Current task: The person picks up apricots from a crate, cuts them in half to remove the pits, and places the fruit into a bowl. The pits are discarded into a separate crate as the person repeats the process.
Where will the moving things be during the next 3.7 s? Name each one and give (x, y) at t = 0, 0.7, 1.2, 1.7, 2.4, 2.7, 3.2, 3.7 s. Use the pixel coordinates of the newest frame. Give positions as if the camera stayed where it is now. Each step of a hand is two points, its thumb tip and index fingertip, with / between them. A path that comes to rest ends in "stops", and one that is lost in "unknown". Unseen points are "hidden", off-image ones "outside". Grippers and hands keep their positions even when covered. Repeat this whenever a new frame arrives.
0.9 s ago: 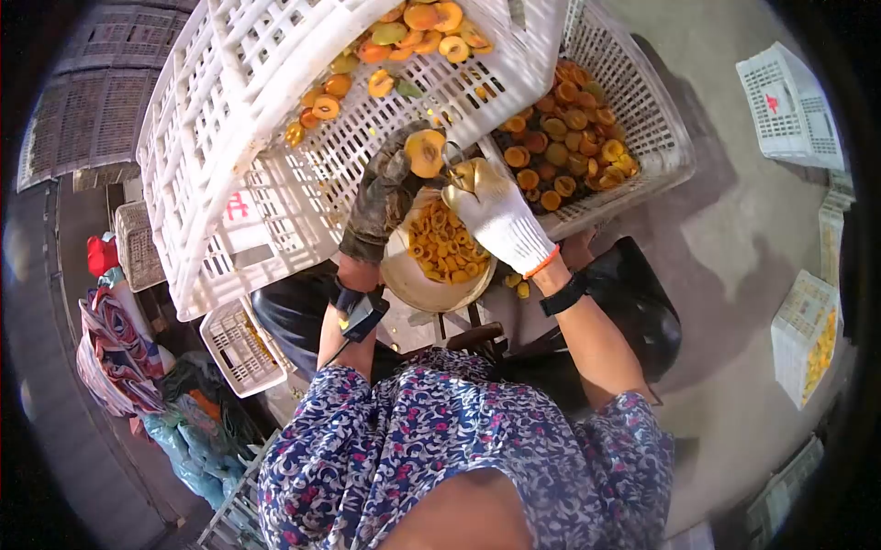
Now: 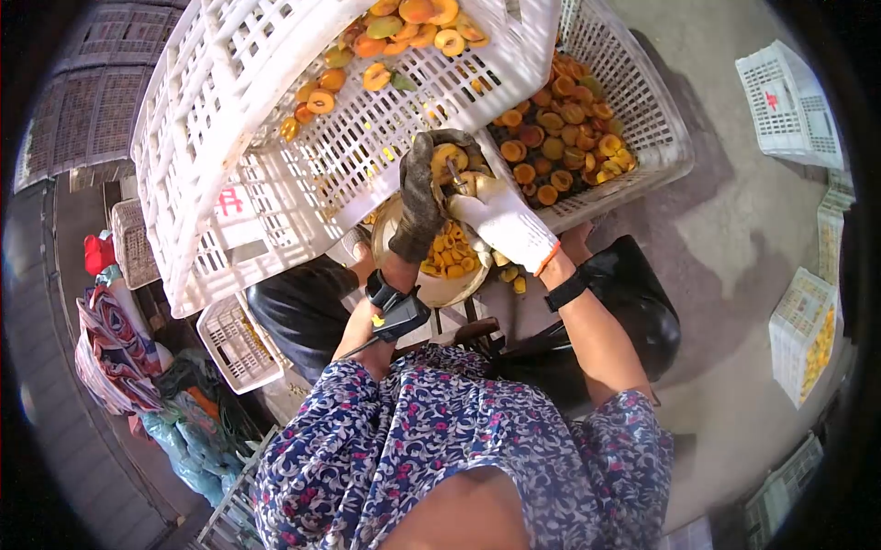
orange apricot half: (447, 162) (398, 163) hidden hidden hidden hidden hidden hidden
orange apricot half: (376, 77) (376, 77) (373, 73) (402, 130) (458, 140) (450, 149) (437, 178) (514, 117)
small metal pitting knife: (457, 177) (466, 237) (467, 223) (435, 194) (469, 156) (457, 170) (441, 204) (455, 233)
left hand: (419, 137)/(460, 139) (368, 139)/(410, 133) (383, 78)/(367, 60) (389, 131)/(396, 118) (448, 154)/(452, 147) (441, 169)/(442, 152) (414, 139)/(448, 166) (421, 108)/(403, 72)
right hand: (460, 203)/(463, 211) (468, 267)/(481, 269) (471, 248)/(477, 248) (442, 216)/(448, 211) (463, 185)/(470, 173) (456, 190)/(468, 187) (443, 224)/(458, 239) (465, 255)/(472, 255)

